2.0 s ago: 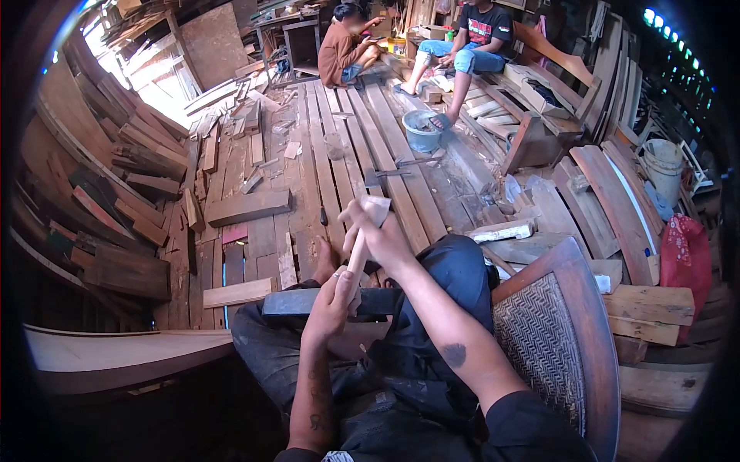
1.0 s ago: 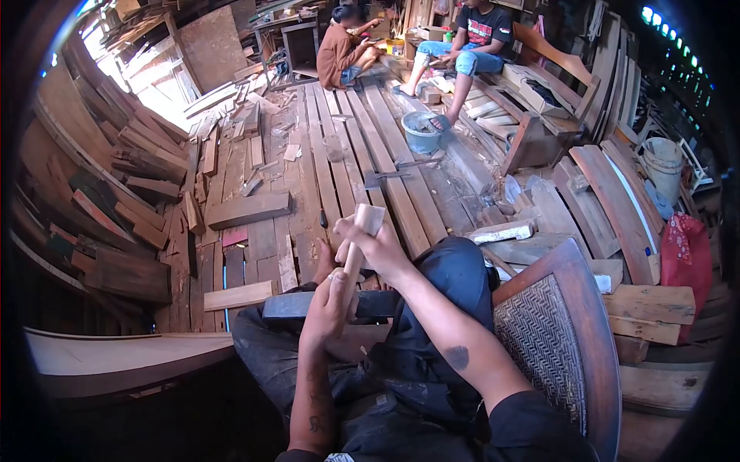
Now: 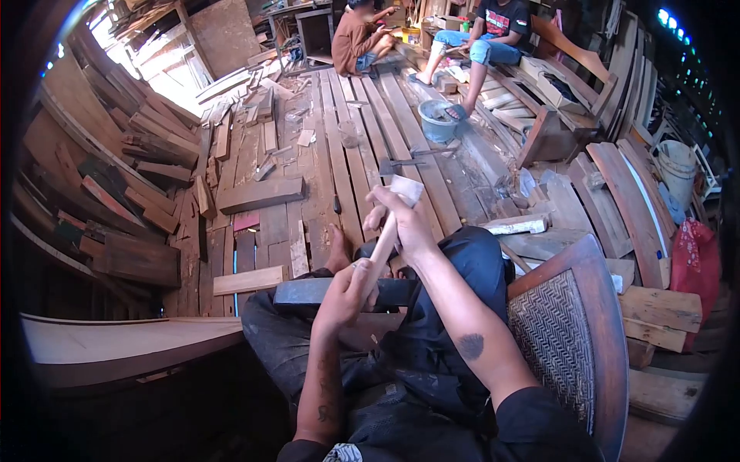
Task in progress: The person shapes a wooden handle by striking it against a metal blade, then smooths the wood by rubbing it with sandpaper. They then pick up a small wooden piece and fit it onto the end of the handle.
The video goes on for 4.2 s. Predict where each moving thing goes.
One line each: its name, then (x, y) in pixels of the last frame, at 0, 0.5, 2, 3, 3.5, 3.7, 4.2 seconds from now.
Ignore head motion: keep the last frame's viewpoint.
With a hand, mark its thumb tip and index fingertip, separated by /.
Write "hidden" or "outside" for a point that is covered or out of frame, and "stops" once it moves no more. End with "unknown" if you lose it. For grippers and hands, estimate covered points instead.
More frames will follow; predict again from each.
light wooden handle: (379, 254) (372, 256) (370, 253) (348, 262) (358, 259) stops
folded piece of sandpaper: (404, 192) (393, 203) (406, 193) (359, 223) (378, 195) (366, 212) (374, 206)
left hand: (365, 261)/(378, 281) (356, 260)/(374, 279) (351, 252)/(371, 267) (344, 253)/(355, 247) (358, 257)/(362, 247) (353, 255)/(364, 253) (357, 256)/(365, 254)
right hand: (376, 190)/(371, 197) (370, 205)/(365, 209) (369, 200)/(369, 203) (345, 225)/(362, 225) (365, 190)/(370, 207) (360, 207)/(367, 212) (362, 202)/(375, 211)

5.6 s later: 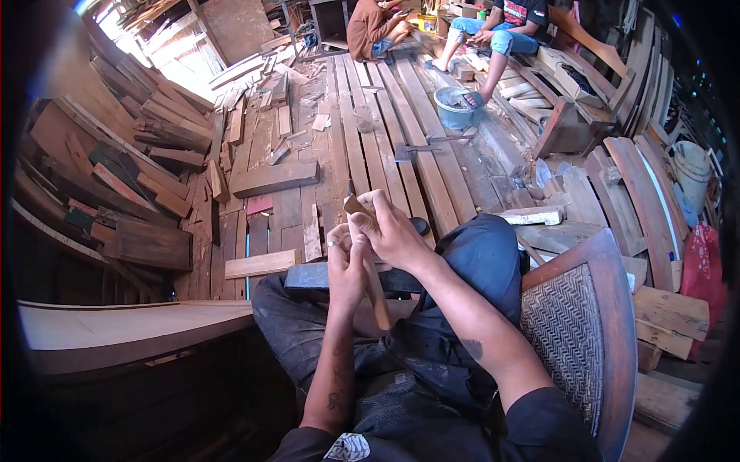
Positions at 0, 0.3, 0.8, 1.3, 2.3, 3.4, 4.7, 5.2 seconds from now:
folded piece of sandpaper: (356, 208) (357, 216) (362, 204) (371, 204) stops
right hand: (355, 214)/(365, 201) (351, 225)/(361, 210) (360, 218)/(364, 195) (365, 212)/(366, 190) stops

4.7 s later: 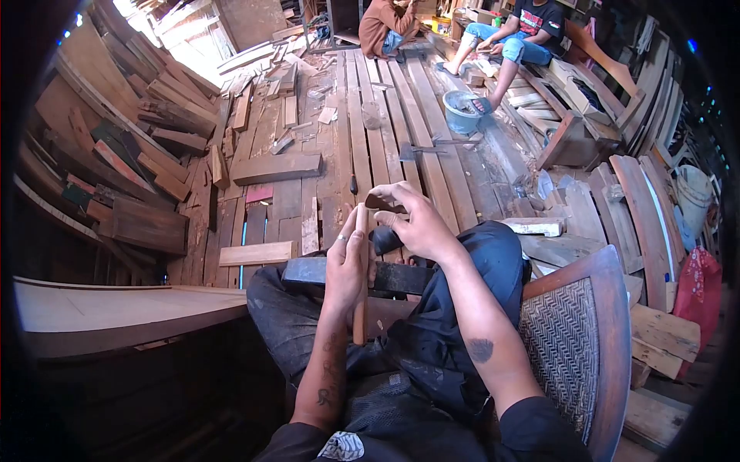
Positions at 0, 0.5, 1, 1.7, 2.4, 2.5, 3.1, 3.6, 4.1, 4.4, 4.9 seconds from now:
folded piece of sandpaper: (379, 202) (379, 201) (379, 200) (376, 201) (371, 204) (370, 203) (376, 203) (373, 221) (375, 220) (379, 218) (383, 213)
right hand: (376, 214)/(373, 193) (377, 212)/(376, 190) (374, 217)/(372, 194) (376, 211)/(374, 193) (372, 214)/(374, 196) (372, 215)/(374, 197) (374, 201)/(376, 190) (372, 206)/(373, 201) (375, 202)/(375, 192) (379, 200)/(379, 192) (381, 198)/(379, 201)

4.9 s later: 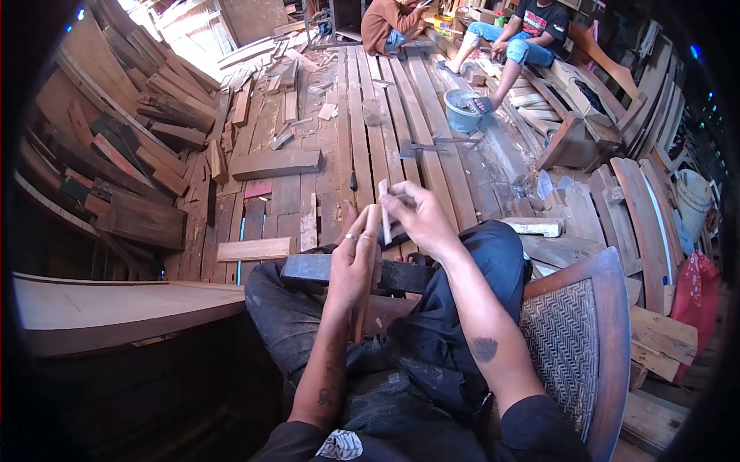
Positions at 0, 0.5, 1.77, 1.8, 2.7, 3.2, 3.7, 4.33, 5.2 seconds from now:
folded piece of sandpaper: (385, 210) (380, 214) (388, 199) (388, 199) (369, 242) (371, 236) (375, 222) (373, 237) (377, 217)
right hand: (384, 195)/(381, 198) (379, 201)/(377, 199) (386, 191)/(383, 186) (388, 188)/(385, 183) (373, 220)/(367, 215) (370, 224)/(369, 216) (373, 216)/(371, 205) (372, 222)/(371, 211) (376, 216)/(376, 204)

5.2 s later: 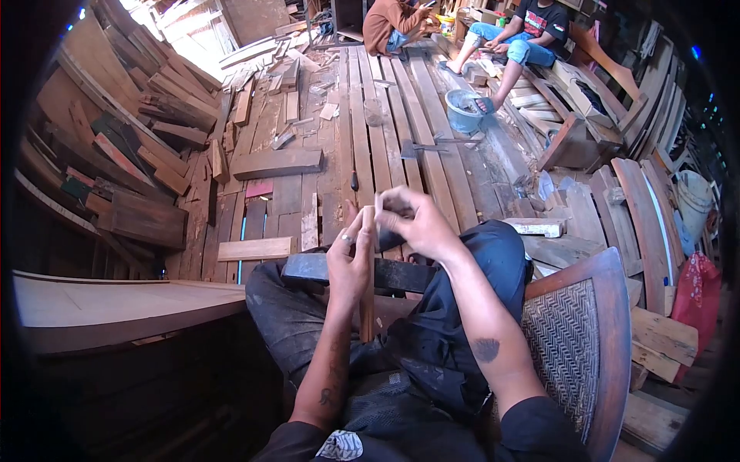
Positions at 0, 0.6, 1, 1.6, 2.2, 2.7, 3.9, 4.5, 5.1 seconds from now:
folded piece of sandpaper: (378, 216) (377, 207) (371, 221) (371, 219) (373, 222) (372, 231) (378, 213) (374, 219) (372, 228)
right hand: (377, 215)/(377, 204) (375, 221)/(374, 205) (372, 235)/(370, 215) (374, 229)/(374, 208) (375, 235)/(371, 218) (372, 222)/(372, 206) (377, 210)/(374, 201) (370, 217)/(370, 206) (367, 225)/(365, 210)

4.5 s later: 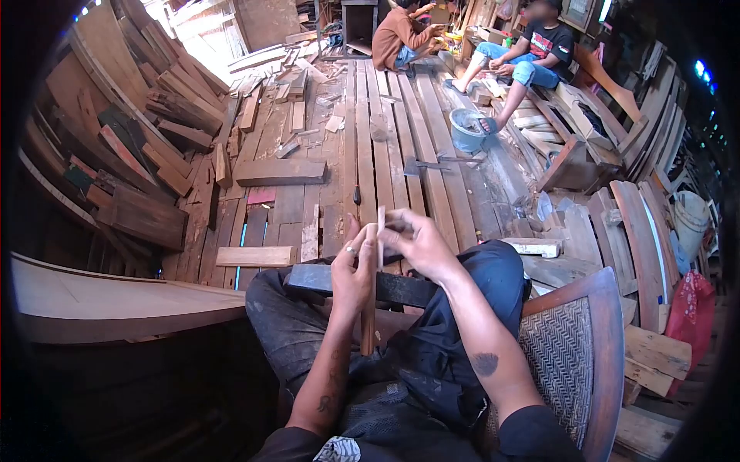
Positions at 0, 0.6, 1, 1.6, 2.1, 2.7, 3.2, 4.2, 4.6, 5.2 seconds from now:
right hand: (379, 232)/(378, 221) (375, 239)/(373, 225) (385, 224)/(384, 213) (382, 231)/(381, 215) (382, 229)/(380, 213) (379, 237)/(378, 225) (386, 228)/(384, 216) (384, 231)/(383, 220) (379, 242)/(378, 226) (388, 224)/(388, 210)

